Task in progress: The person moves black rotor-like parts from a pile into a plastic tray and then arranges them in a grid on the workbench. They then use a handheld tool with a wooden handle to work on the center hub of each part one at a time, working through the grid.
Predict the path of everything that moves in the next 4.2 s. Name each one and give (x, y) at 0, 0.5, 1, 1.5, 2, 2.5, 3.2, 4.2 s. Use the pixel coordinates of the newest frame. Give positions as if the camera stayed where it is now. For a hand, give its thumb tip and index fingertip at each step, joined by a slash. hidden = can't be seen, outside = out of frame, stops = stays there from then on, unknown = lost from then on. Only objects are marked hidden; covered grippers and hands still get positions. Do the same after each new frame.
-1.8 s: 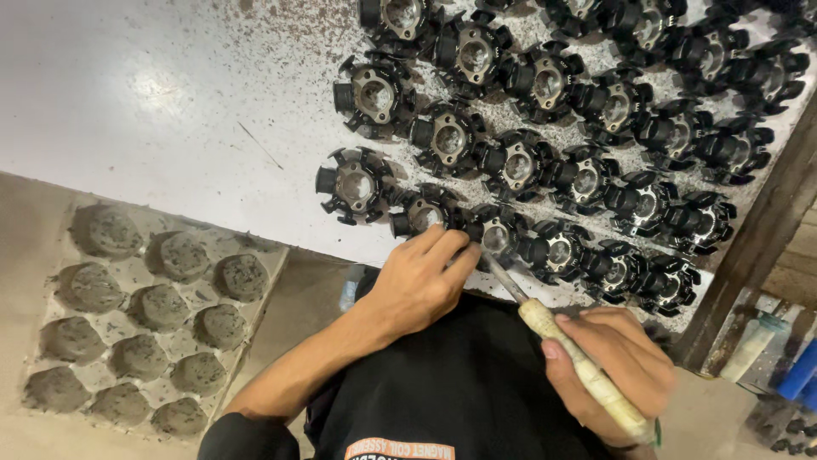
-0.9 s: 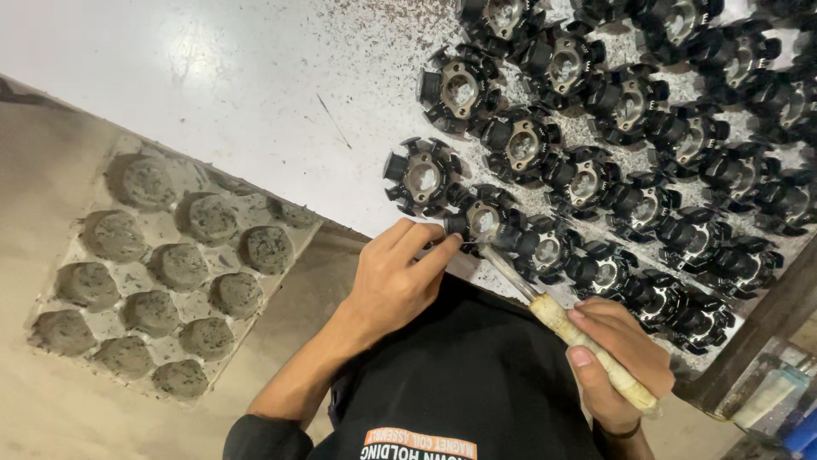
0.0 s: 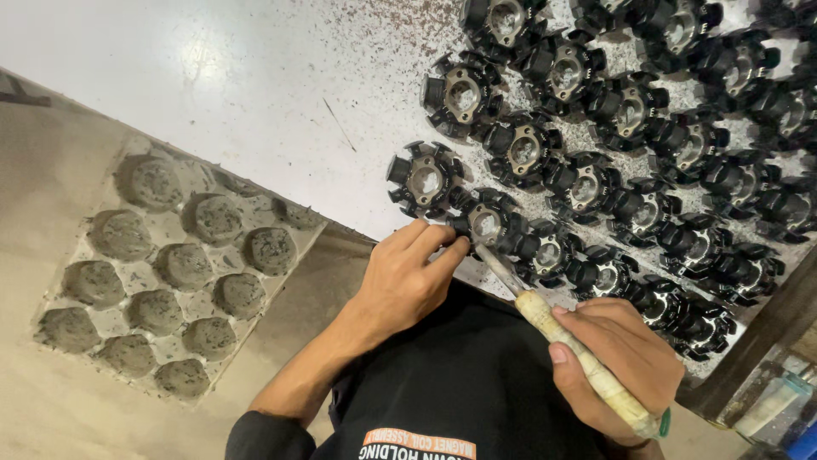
soldering iron with tape-wrapped wooden handle: (557, 331) (555, 322) (610, 250) (605, 238) (618, 218) (655, 165) (673, 124) (651, 150)
thin silver solder wire: (470, 242) (471, 239) (355, 205) (367, 211) (366, 207) (361, 140) (366, 158) (369, 162)
left hand: (445, 267)/(466, 240) (444, 259)/(462, 238) (458, 170)/(487, 143) (482, 194)/(497, 161) (474, 182)/(491, 155) (519, 77)/(533, 66) (527, 105)/(538, 88) (522, 104)/(528, 90)
right hand: (554, 337)/(567, 310) (563, 340)/(573, 308) (631, 284)/(642, 254) (618, 252)/(626, 227) (652, 233)/(649, 215) (679, 194)/(686, 170) (706, 122)/(695, 112) (673, 171)/(679, 151)

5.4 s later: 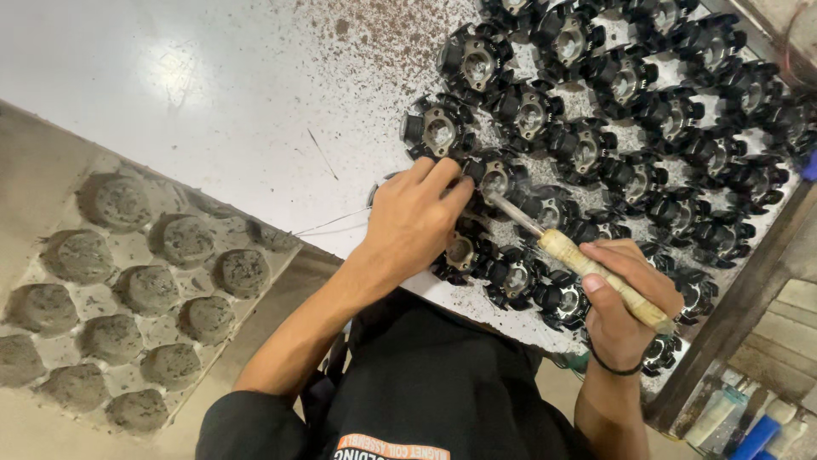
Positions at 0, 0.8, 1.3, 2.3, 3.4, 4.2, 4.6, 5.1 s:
soldering iron with tape-wrapped wooden handle: (572, 257) (567, 245) (665, 153) (650, 99) (698, 22) (694, 30) (699, 33) (693, 38)
thin silver solder wire: (334, 221) (335, 156) (336, 102) (341, 125) hidden (364, 90) (364, 89) (359, 95)
left hand: (450, 214)/(466, 184) (379, 173)/(402, 152) outside (525, 68)/(543, 56) unknown
right hand: (590, 281)/(591, 253) (582, 259)/(584, 229) (692, 180)/(689, 157) (673, 104)/(664, 96) (719, 31)/(722, 12) (722, 33)/(714, 22) (723, 38)/(721, 23) (718, 45)/(716, 33)

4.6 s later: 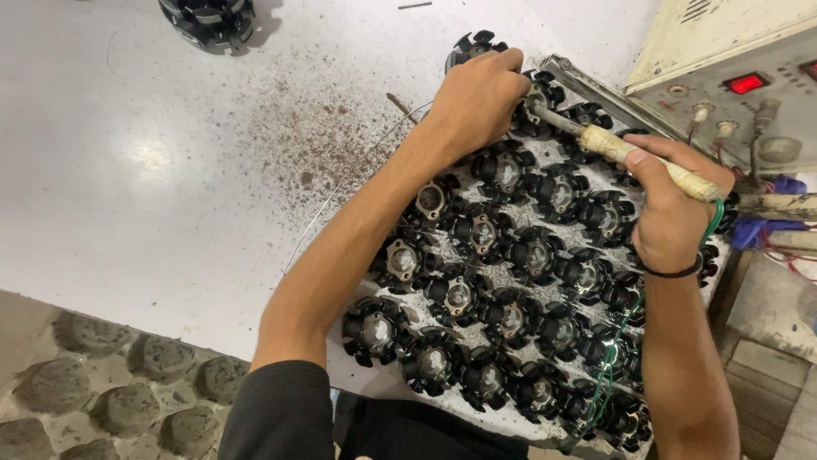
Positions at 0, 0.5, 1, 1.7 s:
soldering iron with tape-wrapped wooden handle: (614, 148) (611, 151) (613, 134) (628, 131)
thin silver solder wire: (332, 197) (328, 203) (305, 234) (290, 200)
left hand: (506, 92)/(511, 94) (506, 97)/(510, 98) (510, 102)/(522, 97) (458, 46)/(459, 49)
right hand: (634, 154)/(630, 141) (631, 158)/(628, 147) (639, 131)/(631, 125) (647, 129)/(641, 122)

